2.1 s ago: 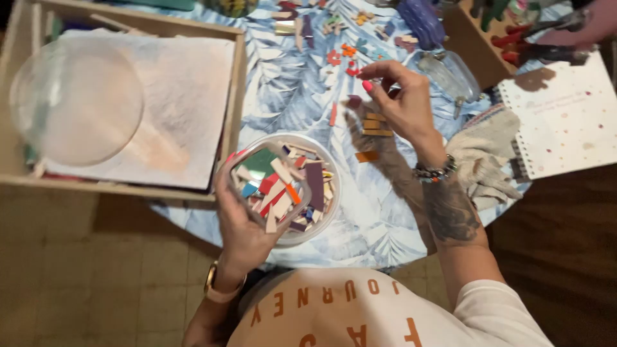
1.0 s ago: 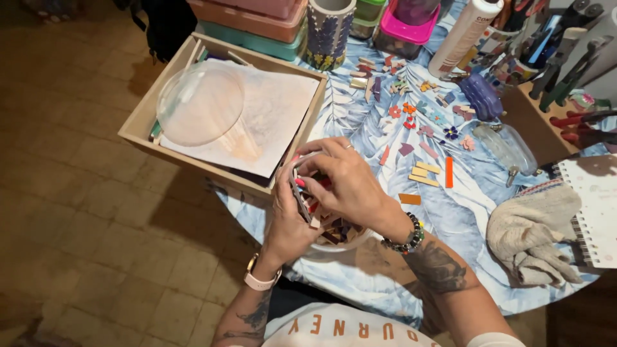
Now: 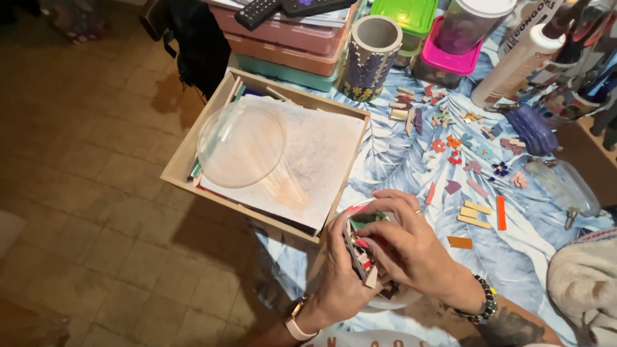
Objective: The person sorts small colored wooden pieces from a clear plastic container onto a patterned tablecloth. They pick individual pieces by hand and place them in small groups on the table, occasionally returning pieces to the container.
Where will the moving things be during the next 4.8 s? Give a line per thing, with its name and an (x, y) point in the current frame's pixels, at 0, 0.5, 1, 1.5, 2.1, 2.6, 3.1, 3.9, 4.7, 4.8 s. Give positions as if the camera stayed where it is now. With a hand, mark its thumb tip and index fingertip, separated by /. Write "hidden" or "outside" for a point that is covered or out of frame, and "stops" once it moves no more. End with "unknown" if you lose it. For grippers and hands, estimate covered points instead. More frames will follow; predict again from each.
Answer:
small square clear plastic container of colored pieces: (370, 247) (372, 251) (382, 249) (384, 253) (381, 253) (381, 248) (389, 242) stops
small orange wedge piece: hidden hidden hidden (404, 215) (394, 209) (498, 197) (517, 225) (516, 224) (523, 226) (523, 226)
large dark green tile: (367, 220) (364, 226) (369, 232) (371, 236) (369, 235) (370, 231) (383, 225) stops
left hand: (393, 264)/(351, 210) (391, 271)/(349, 215) (401, 281)/(349, 217) (406, 286)/(356, 219) (400, 283)/(351, 220) (411, 284)/(357, 218) (412, 274)/(372, 210) (417, 273)/(377, 209) stops
right hand: (366, 240)/(360, 229) (374, 259)/(369, 246) (407, 223)/(414, 217) (412, 217)/(416, 207) (399, 215)/(412, 191) (505, 201)/(527, 190) (520, 226)/(535, 222) (518, 230)/(531, 222) (528, 233)/(534, 230) (528, 234)/(534, 231)

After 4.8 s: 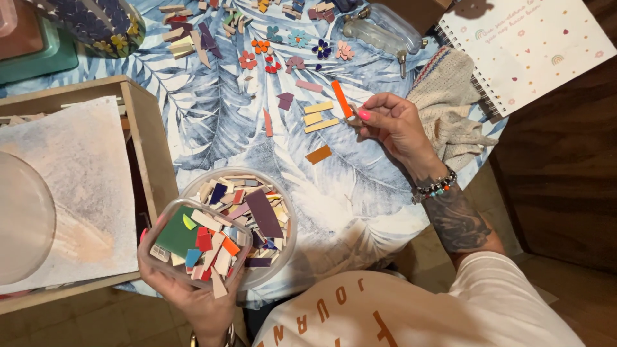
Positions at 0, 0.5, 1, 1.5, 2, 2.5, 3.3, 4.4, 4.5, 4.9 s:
right hand: (361, 115)/(366, 108) (365, 106)/(370, 103) (364, 105)/(359, 98) (360, 104)/(352, 98) (377, 127)/(349, 101) (362, 112)/(357, 95) (362, 121)/(347, 103) (361, 115)/(365, 107) (360, 116)/(364, 106) (362, 116)/(368, 114)

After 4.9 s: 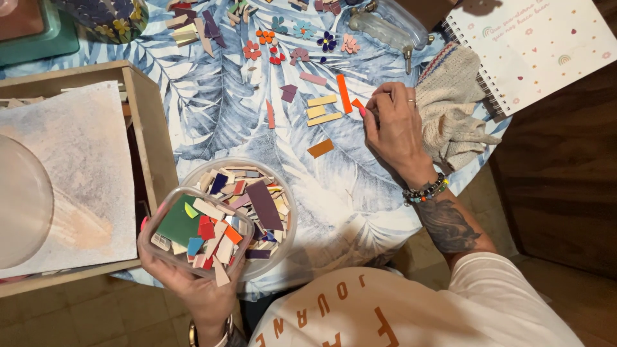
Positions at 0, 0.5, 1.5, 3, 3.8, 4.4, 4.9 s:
small square clear plastic container of colored pieces: (200, 233) (200, 232) (197, 236) (198, 236) (190, 252) (183, 259) (192, 256)
small orange wedge piece: (358, 104) (364, 95) (365, 91) (367, 92) (367, 96) (241, 238) hidden
long orange strip: (344, 93) (344, 93) (344, 93) (352, 102) (342, 114) stops
large dark green tile: (179, 221) (179, 220) (176, 226) (177, 225) (168, 238) (159, 250) (169, 245)
left hand: (252, 241)/(153, 218) (252, 240)/(153, 217) (246, 248)/(145, 227) (249, 246)/(148, 224) (239, 268)/(140, 236) (230, 264)/(119, 257) (228, 261)/(130, 247)
right hand: (368, 110)/(374, 108) (374, 101)/(378, 102) (365, 98)/(374, 92) (361, 107)/(374, 110) (370, 96)/(377, 93) (254, 228)/(251, 215) (165, 237)/(134, 252)

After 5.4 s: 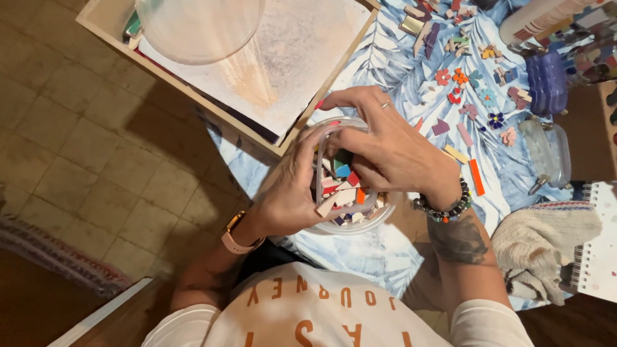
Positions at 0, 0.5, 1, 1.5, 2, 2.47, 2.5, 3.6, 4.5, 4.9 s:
small square clear plastic container of colored pieces: (346, 171) (343, 170) (337, 166) (340, 165) (339, 166) (342, 164) (342, 164) (346, 164) (343, 157) (341, 159)
large dark green tile: (341, 157) (353, 156) (410, 164) (376, 190) stops
narrow blue strip: hidden hidden (331, 159) hidden hidden hidden hidden (369, 105) (517, 93) (512, 97)
left hand: (361, 208)/(332, 123) (358, 201)/(332, 121) (354, 202)/(314, 119) (352, 194)/(319, 120) (349, 191)/(321, 120) (357, 199)/(321, 120) (358, 199)/(320, 120) (348, 200)/(325, 120) (355, 202)/(322, 114) (352, 192)/(321, 117)
right hand: (354, 144)/(334, 147) (374, 158)/(362, 153) (430, 149)/(423, 145) (343, 167)/(326, 155) (342, 157)/(330, 144) (345, 162)/(329, 153) (344, 163)/(329, 154) (383, 81)/(384, 77) (543, 82)/(540, 82) (537, 86)/(536, 85)

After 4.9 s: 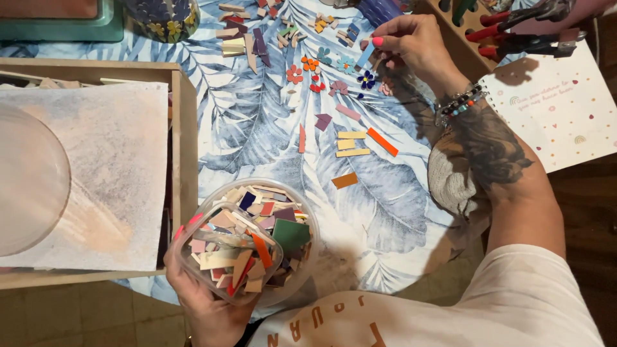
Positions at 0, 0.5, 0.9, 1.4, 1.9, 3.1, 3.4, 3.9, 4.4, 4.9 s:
small square clear plastic container of colored pieces: (229, 253) (233, 256) (223, 272) (229, 273) (231, 266) (228, 269) (231, 260) (240, 247) (238, 251) (234, 255)
narrow blue strip: (365, 55) (374, 82) (382, 102) (390, 127) stops
wide turquoise rectangular piece: hidden hidden hidden hidden hidden (300, 116) (420, 99) (395, 120) (396, 119) (379, 75)
left hand: (264, 271)/(180, 233) (273, 285)/(184, 236) (267, 290)/(183, 245) (258, 285)/(177, 254) (252, 282)/(179, 248) (264, 291)/(185, 241) (271, 278)/(184, 240) (281, 266)/(194, 231) (279, 272)/(195, 232) (273, 275)/(187, 239)
right hand: (375, 40)/(373, 39) (403, 110)/(387, 108) (364, 197)/(347, 133) (223, 294)/(214, 279) (210, 290)/(209, 272) (300, 137)/(296, 130) (430, 111)/(425, 99) (410, 119)/(409, 117) (410, 120)/(409, 117) (393, 69)/(390, 74)

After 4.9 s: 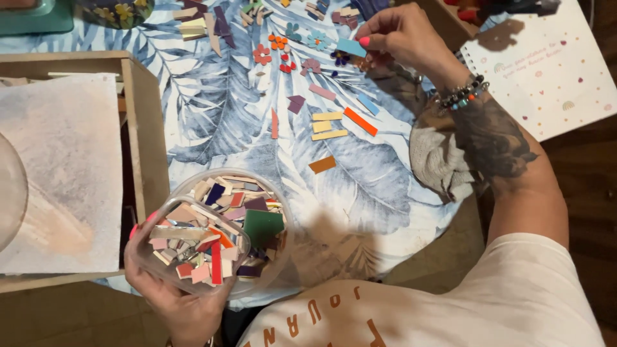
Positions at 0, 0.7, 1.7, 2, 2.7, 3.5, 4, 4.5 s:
small square clear plastic container of colored pieces: (192, 246) (191, 242) (174, 271) (171, 270) (164, 269) (165, 269) (170, 269) (171, 267)
wide turquoise rectangular piece: (352, 47) (342, 32) (246, 263) stops
small pale mint piece: hidden hidden hidden hidden (127, 274) (153, 248) (159, 245) (143, 255)
left hand: (237, 263)/(136, 232) (189, 256)/(142, 225) (220, 273)/(104, 262) (217, 272)/(102, 264) (210, 276)/(93, 259) (210, 281)/(98, 258) (212, 279)/(104, 254) (216, 276)/(107, 255)
right hand: (362, 38)/(359, 44) (344, 24)/(344, 24) (175, 249)/(149, 241) (143, 264)/(130, 252) (140, 274)/(145, 263) (164, 238)/(175, 237) (173, 235)/(175, 233) (157, 248)/(166, 242)

